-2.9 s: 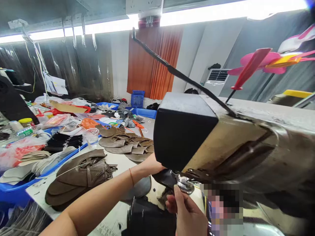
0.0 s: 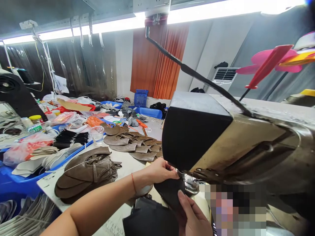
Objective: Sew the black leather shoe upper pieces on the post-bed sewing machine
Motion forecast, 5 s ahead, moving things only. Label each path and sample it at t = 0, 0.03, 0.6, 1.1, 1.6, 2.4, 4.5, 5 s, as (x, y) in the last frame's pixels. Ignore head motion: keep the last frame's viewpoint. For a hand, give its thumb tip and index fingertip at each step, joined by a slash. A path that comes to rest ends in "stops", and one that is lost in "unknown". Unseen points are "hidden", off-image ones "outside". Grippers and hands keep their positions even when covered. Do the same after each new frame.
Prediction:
black leather shoe upper piece: (171, 193) (171, 192) (171, 187) (172, 182) (172, 178) (131, 192) stops
black leather shoe upper piece: (150, 219) (150, 219) (150, 219) (150, 219) (150, 219) outside (170, 194) (170, 188)
left hand: (181, 178)/(177, 178) (181, 178)/(177, 177) (178, 178)/(173, 176) (181, 171)/(179, 164) (176, 166)/(178, 164) (157, 226)/(152, 213) (182, 183)/(176, 180) (178, 179)/(177, 174)

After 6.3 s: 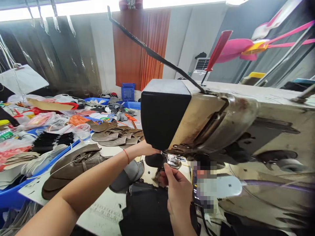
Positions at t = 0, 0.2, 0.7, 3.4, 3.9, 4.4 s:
black leather shoe upper piece: (155, 160) (146, 164) (124, 175) stops
black leather shoe upper piece: (148, 210) (148, 210) (151, 220) (155, 163) (157, 158) (155, 160)
left hand: (160, 151)/(162, 150) (153, 152)/(153, 148) (144, 195)/(145, 186) (164, 158)/(165, 151) (164, 148)/(165, 140) (160, 150)/(161, 142)
right hand: (166, 163)/(163, 168) (159, 171)/(157, 175) (160, 199)/(158, 204) unknown

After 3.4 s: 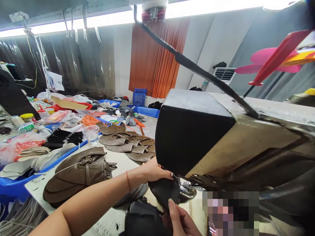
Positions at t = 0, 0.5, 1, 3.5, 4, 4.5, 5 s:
black leather shoe upper piece: (165, 190) (167, 182) (165, 183) (130, 194) stops
black leather shoe upper piece: (144, 220) (144, 220) (144, 220) (166, 196) (165, 193) (166, 188) (167, 183)
left hand: (175, 181)/(176, 172) (174, 168)/(176, 157) (170, 170)/(171, 159) (174, 183)/(170, 182) (173, 181)/(171, 177) (173, 178)/(173, 171) unknown

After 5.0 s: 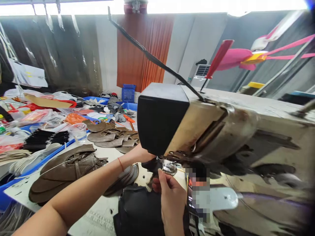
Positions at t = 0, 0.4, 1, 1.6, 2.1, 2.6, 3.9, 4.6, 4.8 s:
black leather shoe upper piece: (153, 165) (144, 171) (110, 178) stops
black leather shoe upper piece: (142, 210) (142, 210) (142, 210) (149, 222) (152, 224) (150, 194) (152, 175) (151, 172) (151, 171)
right hand: (160, 169)/(157, 176) (152, 177)/(149, 182) (152, 220)/(148, 219) (159, 224)/(159, 223) unknown

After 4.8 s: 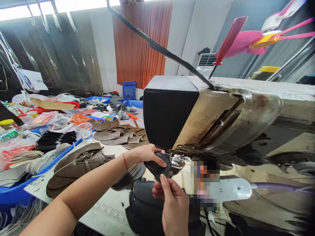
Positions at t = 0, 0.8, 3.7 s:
black leather shoe upper piece: (158, 166) (158, 166) (122, 170)
black leather shoe upper piece: (148, 206) (148, 206) (159, 214)
left hand: (166, 168)/(165, 161) (167, 170)/(166, 161) (160, 208)/(155, 186)
right hand: (162, 177)/(158, 183) (161, 175)/(159, 184) (173, 230)/(171, 232)

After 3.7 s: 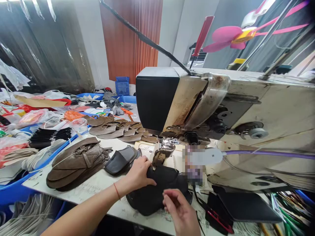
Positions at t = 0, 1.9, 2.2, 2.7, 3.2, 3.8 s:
black leather shoe upper piece: (155, 190) (154, 161) (154, 153) (155, 152) (153, 146) (153, 145)
left hand: (155, 186)/(151, 170) (161, 149)/(159, 151) (162, 142)/(159, 142) (160, 144)/(161, 141) (161, 147)/(158, 143) (158, 140)/(159, 136)
right hand: (166, 197)/(164, 199) (161, 161)/(162, 165) (161, 153)/(163, 156) (159, 155)/(160, 158) unknown

